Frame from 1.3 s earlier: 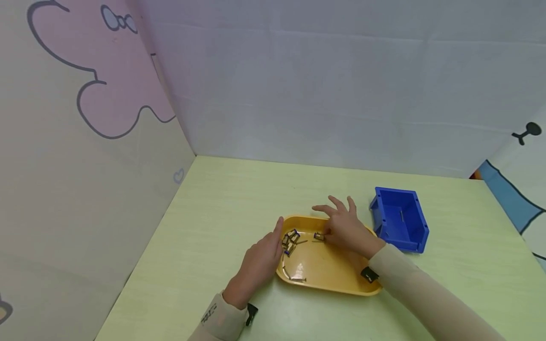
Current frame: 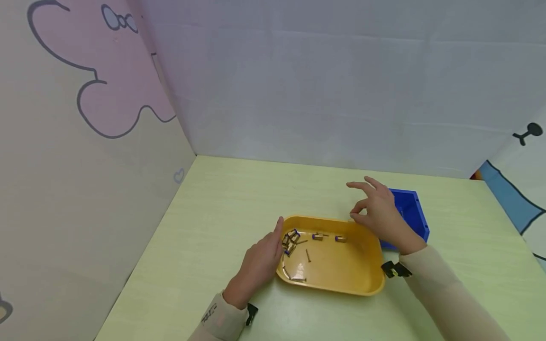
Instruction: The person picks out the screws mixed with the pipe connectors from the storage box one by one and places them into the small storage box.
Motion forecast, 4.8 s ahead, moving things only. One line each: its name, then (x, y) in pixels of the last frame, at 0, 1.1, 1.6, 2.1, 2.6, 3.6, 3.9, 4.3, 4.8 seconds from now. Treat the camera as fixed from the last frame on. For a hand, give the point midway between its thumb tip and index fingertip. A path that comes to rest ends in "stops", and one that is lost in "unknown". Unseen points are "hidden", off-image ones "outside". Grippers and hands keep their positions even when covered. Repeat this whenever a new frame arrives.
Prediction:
thin metal screw: (351, 220) (398, 211) (391, 221) stops
right hand: (351, 216) (398, 212) (401, 209) (379, 203) (341, 220) (325, 237) (321, 240) stops

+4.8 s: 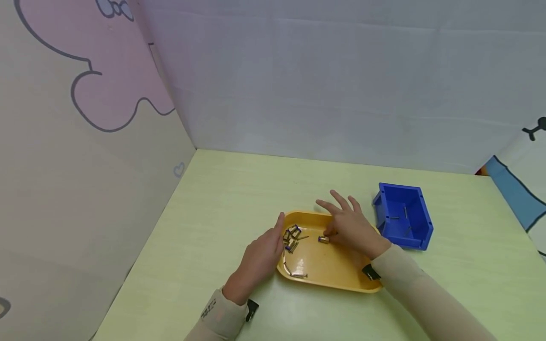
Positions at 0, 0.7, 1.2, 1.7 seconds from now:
thin metal screw: (327, 237) (329, 234) (332, 226) (350, 209)
right hand: (323, 239) (327, 237) (331, 229) (351, 214)

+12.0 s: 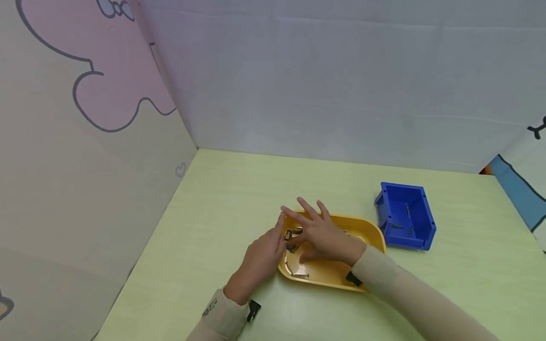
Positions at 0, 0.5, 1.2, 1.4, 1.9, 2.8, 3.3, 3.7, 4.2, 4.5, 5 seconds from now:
thin metal screw: hidden hidden hidden hidden hidden hidden hidden hidden hidden (298, 239) (316, 226)
metal pipe connector with blue end: (294, 247) (294, 247) (294, 247) (294, 247) (294, 247) (296, 248) (298, 249) hidden hidden hidden (307, 240)
right hand: (292, 252) (291, 250) (293, 250) (293, 249) (295, 246) (291, 247) (294, 249) (294, 247) (295, 245) (299, 242) (316, 228)

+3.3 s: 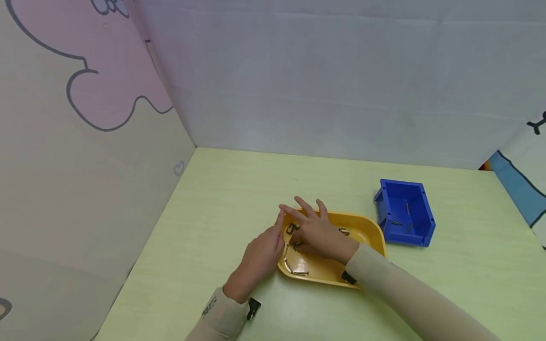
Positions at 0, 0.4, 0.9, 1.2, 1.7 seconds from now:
thin metal screw: hidden hidden hidden (298, 238) (315, 224)
metal pipe connector with blue end: (297, 247) hidden hidden hidden (307, 238)
right hand: (293, 247) (293, 246) (294, 244) (298, 241) (315, 226)

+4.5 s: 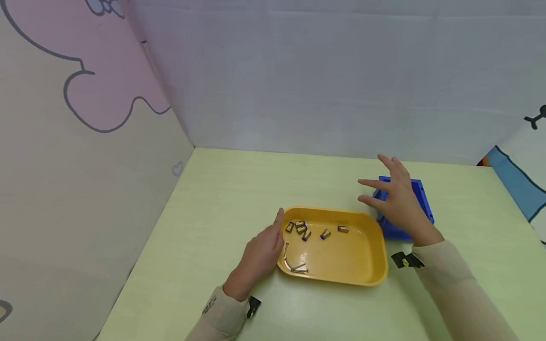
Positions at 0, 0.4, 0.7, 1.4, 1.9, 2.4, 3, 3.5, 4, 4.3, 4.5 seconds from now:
thin metal screw: (299, 266) (299, 266) (299, 266) hidden hidden (296, 260) (298, 250) (299, 249) (300, 242) (309, 241) (309, 241)
right hand: (360, 191) (326, 221) (305, 245) (287, 257) (286, 260) (288, 256) (296, 249) (301, 249) (300, 244) (305, 238) (316, 230)

